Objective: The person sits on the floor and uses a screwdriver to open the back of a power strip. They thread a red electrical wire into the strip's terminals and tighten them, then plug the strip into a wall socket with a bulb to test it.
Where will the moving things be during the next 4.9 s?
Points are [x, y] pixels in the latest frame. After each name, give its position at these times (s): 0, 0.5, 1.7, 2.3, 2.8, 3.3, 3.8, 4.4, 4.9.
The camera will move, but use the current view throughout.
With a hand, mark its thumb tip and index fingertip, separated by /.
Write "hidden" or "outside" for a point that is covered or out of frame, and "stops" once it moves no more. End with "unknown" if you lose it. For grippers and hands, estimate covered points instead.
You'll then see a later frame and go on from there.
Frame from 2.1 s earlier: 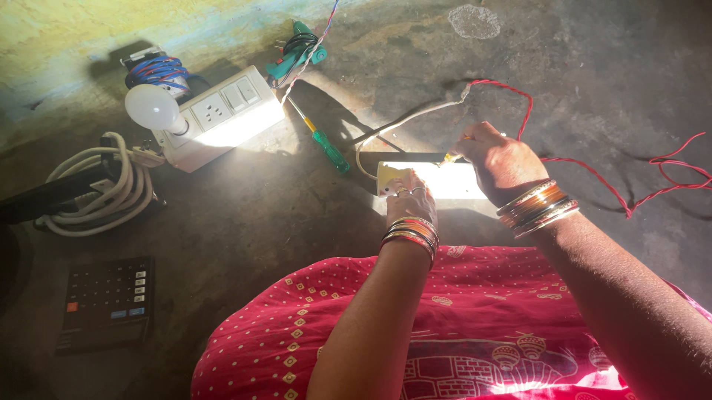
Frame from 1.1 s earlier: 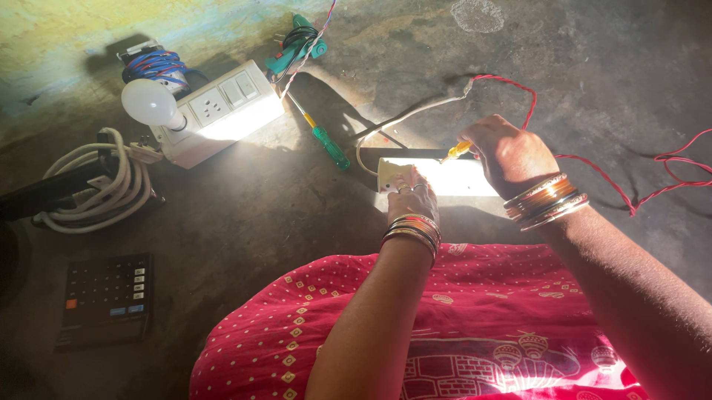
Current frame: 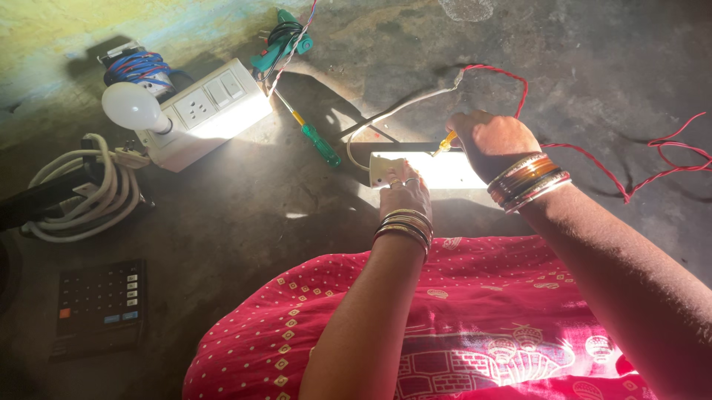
long white power strip with cord: [441, 171] [448, 172] [449, 175] [457, 184] [460, 182] [425, 201] [414, 199] [394, 191] [394, 193]
yellow-handled screwdriver: [448, 140] [452, 146] [447, 149] [476, 157] [492, 148] [453, 194] [488, 151] [531, 152] [503, 157]
left hand: [418, 203]/[417, 172] [423, 199]/[422, 171] [417, 212]/[418, 175] [419, 224]/[424, 173] [423, 208]/[423, 169] [404, 198]/[400, 159] [431, 207]/[406, 153] [396, 202]/[427, 181] [423, 205]/[433, 181]
right hand: [463, 137]/[458, 129] [456, 139]/[475, 129] [449, 138]/[468, 128] [480, 163]/[494, 146] [522, 150]/[522, 147] [476, 185]/[465, 188] [520, 145]/[504, 149] [546, 154]/[545, 141] [512, 163]/[515, 144]

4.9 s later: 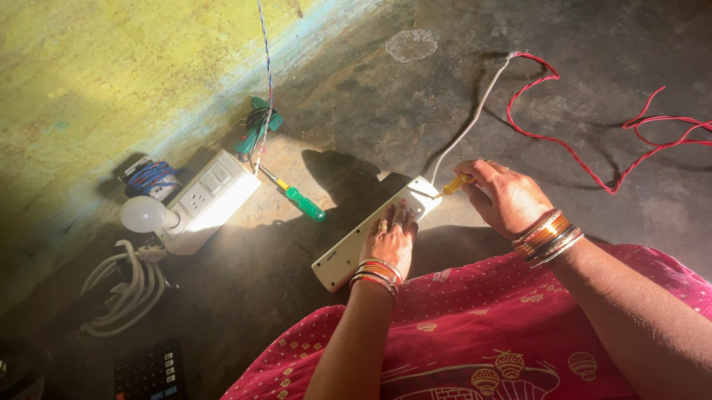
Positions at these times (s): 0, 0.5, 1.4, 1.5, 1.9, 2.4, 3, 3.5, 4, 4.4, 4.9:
yellow-handled screwdriver: [454, 186] [445, 188] [441, 188] [441, 190] [441, 188] [446, 187] [449, 189] [441, 190] stops
right hand: [464, 190]/[461, 171] [439, 179]/[464, 168] [457, 182]/[443, 171] [448, 181]/[452, 169] [446, 188]/[436, 168] [455, 189]/[442, 166] [457, 177]/[447, 168] [448, 182]/[444, 167] [449, 181]/[436, 167] [436, 177]/[437, 163] [435, 176]/[458, 166]

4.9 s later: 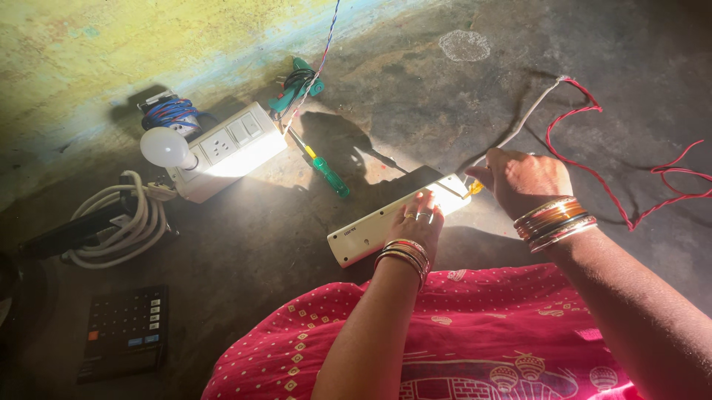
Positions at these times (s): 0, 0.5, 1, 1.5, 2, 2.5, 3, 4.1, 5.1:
right hand: [475, 175]/[498, 170] [486, 175]/[497, 166] [497, 186]/[483, 175] [478, 176]/[488, 175] [488, 182]/[483, 164] [480, 177]/[490, 165] [478, 172]/[500, 171] [481, 173]/[489, 166] [495, 178]/[496, 161]

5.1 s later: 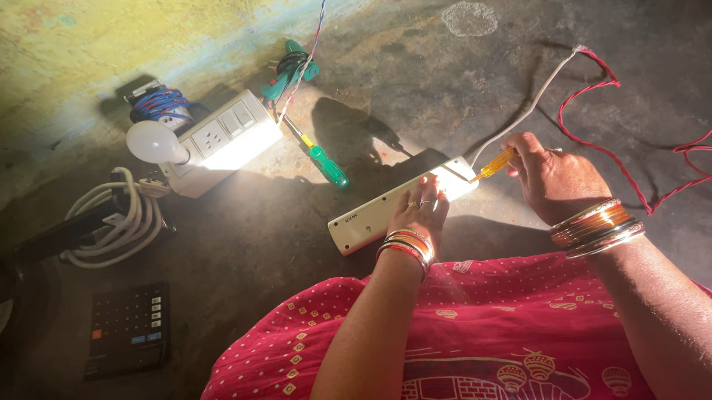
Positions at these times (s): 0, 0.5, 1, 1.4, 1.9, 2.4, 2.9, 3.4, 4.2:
long white power strip with cord: [402, 206] [403, 204] [403, 203] [401, 199] [401, 194] [427, 194] [435, 212] [417, 189] [413, 192]
yellow-handled screwdriver: [495, 166] [490, 157] [492, 164] [491, 164] [531, 174] [584, 177] [611, 159] [548, 148] [537, 158]
left hand: [433, 228]/[441, 187] [436, 216]/[445, 183] [435, 219]/[443, 187] [435, 218]/[443, 187] [419, 247]/[424, 187] [432, 253]/[411, 191] [446, 252]/[421, 179] [415, 225]/[397, 163] [405, 223]/[403, 175]
right hand: [510, 162]/[511, 142] [497, 153]/[498, 132] [513, 151]/[501, 141] [510, 153]/[509, 146] [566, 167]/[565, 163] [640, 183]/[621, 182] [687, 173]/[661, 164] [599, 149]/[583, 148] [559, 171]/[557, 151]

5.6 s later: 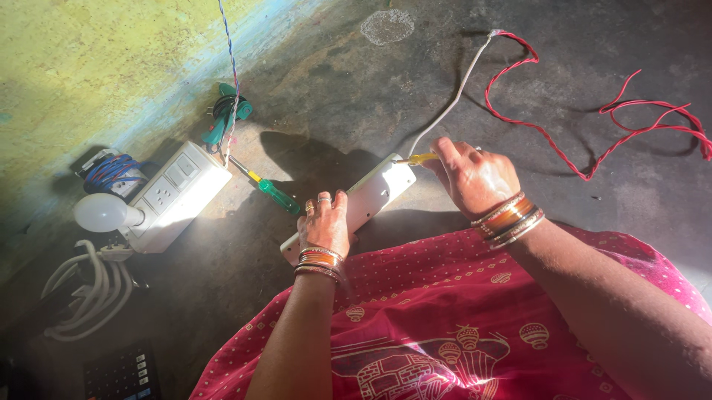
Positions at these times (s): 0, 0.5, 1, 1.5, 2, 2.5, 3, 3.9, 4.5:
yellow-handled screwdriver: [421, 159] [407, 160] [392, 148] [386, 155] [391, 149] [391, 144] [384, 152] [392, 149] [394, 147]
left hand: [351, 239]/[339, 193] [355, 243]/[343, 198] [358, 243]/[344, 202] [354, 245]/[343, 203] [354, 236]/[345, 195] [359, 237]/[346, 194] [358, 236]/[346, 197] [358, 227]/[347, 192] [359, 237]/[346, 198]
right hand: [430, 166]/[441, 151] [422, 165]/[420, 144] [398, 148]/[391, 134] [376, 145]/[394, 131] [389, 139]/[407, 128] [401, 131]/[391, 126] [374, 141]/[386, 131] [398, 144]/[383, 132] [396, 142]/[407, 130]

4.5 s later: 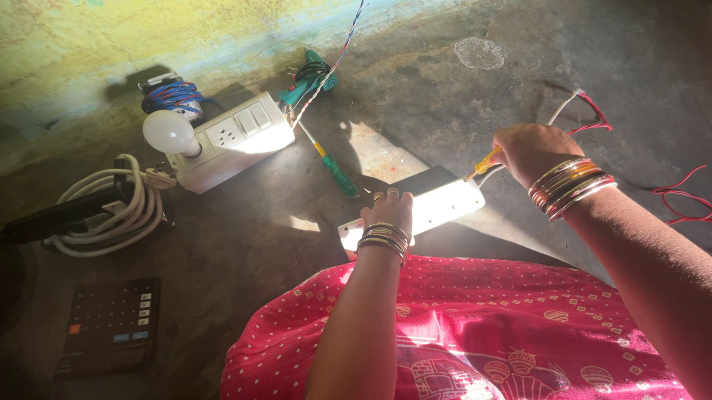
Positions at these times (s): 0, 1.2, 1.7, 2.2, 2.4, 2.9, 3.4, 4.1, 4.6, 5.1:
long white power strip with cord: [414, 216] [414, 216] [415, 216] [415, 215] [413, 219] [414, 219] [413, 215] [409, 206] [456, 181] [486, 161]
yellow-handled screwdriver: [485, 164] [482, 164] [488, 162] [491, 163] [483, 168] [483, 173] [486, 168] [532, 201] [605, 199] hidden
left hand: [409, 241]/[406, 201] [408, 244]/[406, 199] [409, 239]/[408, 197] [409, 241]/[406, 200] [408, 240]/[407, 197] [407, 243]/[405, 204] [408, 241]/[408, 191] [395, 206]/[402, 177] [434, 206]/[438, 153] [427, 195]/[373, 129]
right hand: [491, 160]/[502, 154] [484, 156]/[495, 145] [504, 154]/[502, 148] [501, 157]/[515, 153] [494, 163]/[489, 157] [490, 170]/[497, 166] [499, 158]/[498, 161] [550, 206]/[549, 201] [534, 184]/[518, 155] [601, 170]/[565, 157]

